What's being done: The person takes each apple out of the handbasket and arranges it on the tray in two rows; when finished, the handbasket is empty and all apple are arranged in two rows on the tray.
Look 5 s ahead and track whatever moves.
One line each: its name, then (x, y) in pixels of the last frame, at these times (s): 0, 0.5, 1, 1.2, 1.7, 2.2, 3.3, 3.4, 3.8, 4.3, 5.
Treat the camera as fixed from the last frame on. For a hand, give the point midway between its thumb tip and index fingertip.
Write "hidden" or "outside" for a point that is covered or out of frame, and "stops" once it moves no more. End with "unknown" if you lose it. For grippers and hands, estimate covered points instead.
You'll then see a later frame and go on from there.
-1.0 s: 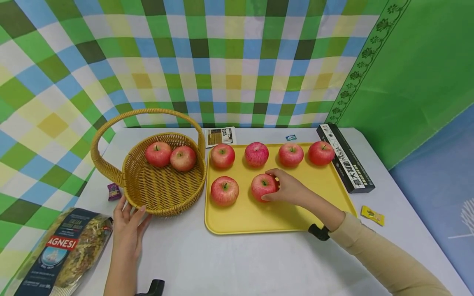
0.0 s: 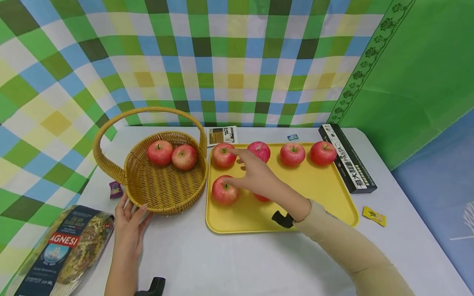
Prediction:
red apple: (185, 157) (182, 158) (182, 158) (182, 159) (181, 159) (173, 157) (298, 169) (302, 176) (301, 183) stops
right hand: (228, 165) (171, 148) (176, 152) (178, 155) (181, 155) (173, 157) (302, 167) (306, 172) (304, 180) stops

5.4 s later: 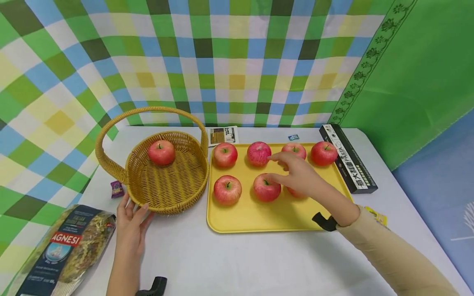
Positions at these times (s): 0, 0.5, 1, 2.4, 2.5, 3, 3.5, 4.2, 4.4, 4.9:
red apple: (161, 153) (161, 153) (161, 152) (160, 151) (159, 150) (151, 151) (186, 155) (314, 156) (334, 167) (338, 184)
right hand: (271, 167) (178, 151) (162, 139) (162, 146) (160, 144) (152, 149) (189, 153) (321, 155) (342, 167) (345, 182)

